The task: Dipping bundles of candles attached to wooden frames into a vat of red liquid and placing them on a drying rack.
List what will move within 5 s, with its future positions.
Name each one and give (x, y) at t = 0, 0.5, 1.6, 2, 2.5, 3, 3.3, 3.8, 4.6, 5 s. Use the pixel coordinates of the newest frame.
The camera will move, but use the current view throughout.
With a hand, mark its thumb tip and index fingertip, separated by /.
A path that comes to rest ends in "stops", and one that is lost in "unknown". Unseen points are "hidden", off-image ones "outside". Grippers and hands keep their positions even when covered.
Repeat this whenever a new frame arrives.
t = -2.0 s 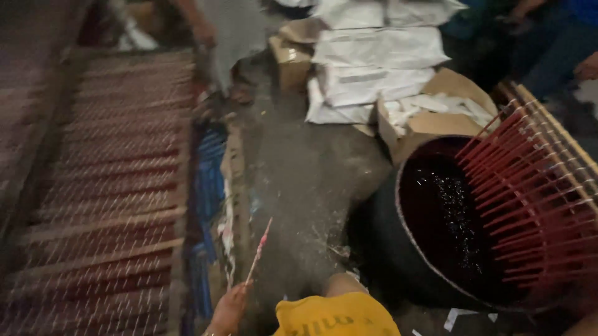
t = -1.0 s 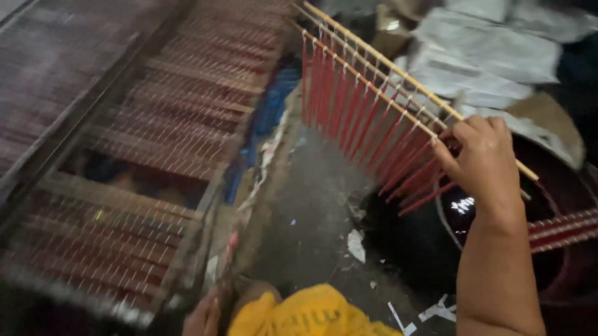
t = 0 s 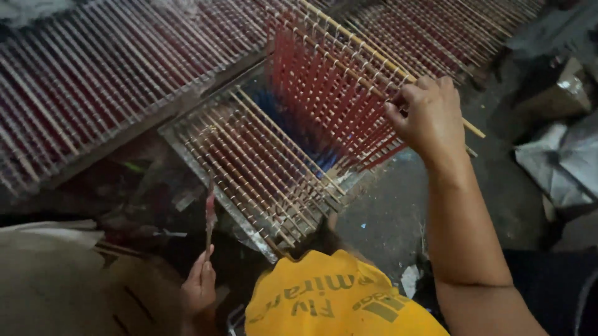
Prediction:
thin stick coated with red wax: (209, 219) (200, 225) (214, 219) (212, 221) (213, 212) (214, 209) (217, 209) (219, 212) (218, 205) (335, 173)
bundle of wooden rods with red candles: (350, 84) (310, 105) (289, 139) stops
bundle of wooden rods with red candles: hidden (333, 82) (333, 82) (333, 82) (333, 82) (333, 82) (333, 82) (332, 81) (330, 72) (423, 41)
left hand: (206, 263)/(210, 248) (200, 273)/(202, 257) (209, 262)/(212, 251) (208, 261)/(210, 252) (208, 252)/(211, 243) (209, 250)/(211, 242) (212, 249)/(215, 241) (213, 253)/(216, 244) (213, 248)/(218, 236) (300, 206)/(309, 193)
right hand: (389, 103)/(402, 109) (338, 129)/(348, 131) (320, 161)/(324, 163) (316, 166)/(322, 165) (348, 158)/(346, 152) (371, 157)/(359, 142) (370, 155)/(357, 143) (339, 149)/(341, 146) (352, 132)/(359, 134) (441, 98)/(444, 99)

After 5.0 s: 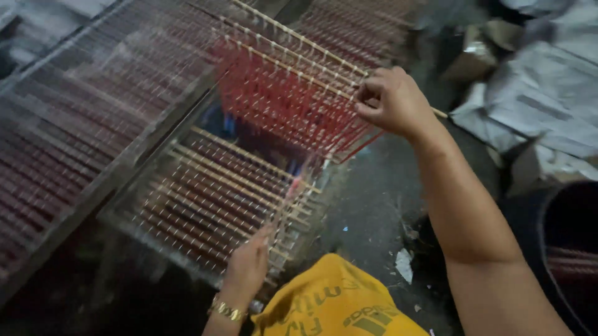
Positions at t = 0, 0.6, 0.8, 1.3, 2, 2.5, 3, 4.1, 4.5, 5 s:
thin stick coated with red wax: (290, 198) (448, 212) (454, 233) (490, 267) (450, 274) outside (575, 197) outside outside (535, 284)
bundle of wooden rods with red candles: (299, 84) (474, 113) (528, 137) outside outside outside outside (561, 243) (577, 240) outside
left hand: (265, 243)/(271, 226) (415, 237)/(417, 224) (414, 255)/(414, 256) (447, 291)/(449, 279) (421, 272)/(408, 273) (539, 267)/(546, 276) (525, 241)/(542, 241) outside outside (511, 301)/(515, 297)
right hand: (357, 105)/(360, 105) (523, 159)/(526, 159) (575, 189)/(578, 191) outside outside outside outside outside (589, 332)/outside outside

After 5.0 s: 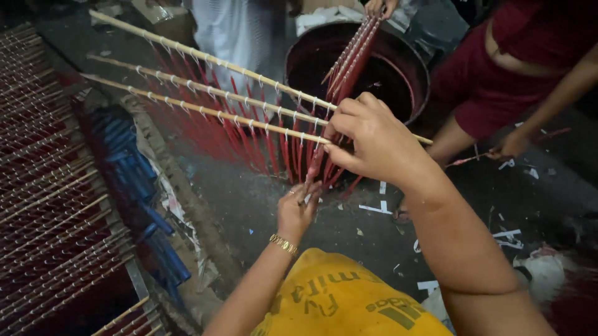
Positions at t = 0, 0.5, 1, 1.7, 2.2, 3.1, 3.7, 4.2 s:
thin stick coated with red wax: (315, 166) (315, 149) (326, 159) (329, 161) (338, 176) (188, 199) (153, 213) (234, 155)
bundle of wooden rods with red candles: (248, 112) (217, 91) (228, 88) (229, 87) (256, 65) (301, 146) (336, 88) (360, 32)
left hand: (319, 193)/(318, 188) (315, 182)/(320, 167) (319, 179)/(315, 177) (319, 186)/(314, 179) (330, 204)/(320, 184) (219, 218)/(224, 211) (194, 229)/(199, 223) (256, 172)/(258, 171)
right hand: (327, 151)/(337, 141) (319, 131)/(331, 126) (333, 125)/(341, 119) (336, 122)/(344, 114) (360, 100)/(367, 91) (375, 180)/(377, 172) (399, 112)/(402, 112) (402, 58)/(405, 59)

